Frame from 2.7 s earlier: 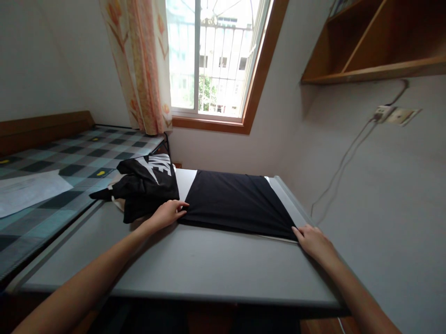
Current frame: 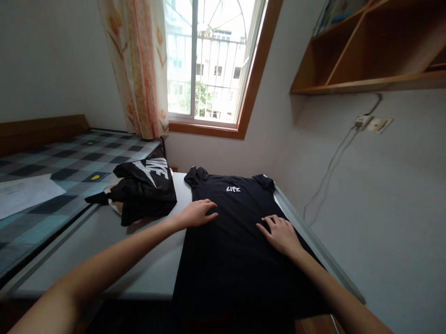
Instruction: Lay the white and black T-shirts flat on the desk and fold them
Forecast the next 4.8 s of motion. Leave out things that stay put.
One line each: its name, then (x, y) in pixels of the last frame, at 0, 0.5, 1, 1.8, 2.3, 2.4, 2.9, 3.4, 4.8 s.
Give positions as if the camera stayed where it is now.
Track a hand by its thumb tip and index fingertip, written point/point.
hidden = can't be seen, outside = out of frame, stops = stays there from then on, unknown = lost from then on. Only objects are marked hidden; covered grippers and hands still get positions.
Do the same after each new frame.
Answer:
white T-shirt: hidden hidden hidden (270, 185) (266, 189) (267, 190) (272, 190) (273, 193) (289, 211)
left hand: (218, 215)/(218, 208) (219, 207)/(217, 194) (217, 216)/(216, 204) (217, 203)/(220, 202) stops
right hand: (258, 225)/(262, 220) (251, 204)/(254, 196) (254, 213)/(255, 206) (252, 187)/(253, 183) (274, 186)/(272, 184) (276, 188)/(276, 187) (286, 186)/(288, 184) (286, 195)/(284, 196) (280, 182)/(284, 179)

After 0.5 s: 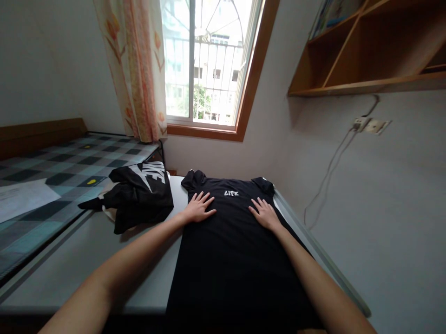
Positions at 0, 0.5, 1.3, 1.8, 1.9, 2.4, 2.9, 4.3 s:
white T-shirt: hidden hidden (269, 188) (265, 192) (266, 193) (271, 193) (271, 196) (288, 215)
left hand: (216, 211)/(215, 198) (214, 221)/(214, 208) (215, 207)/(217, 206) stops
right hand: (249, 207)/(252, 200) (252, 217)/(254, 210) (251, 190)/(251, 186) (272, 189)/(271, 187) (275, 191)/(275, 190) (285, 189)/(286, 186) (285, 198)/(283, 199) (278, 185)/(283, 182)

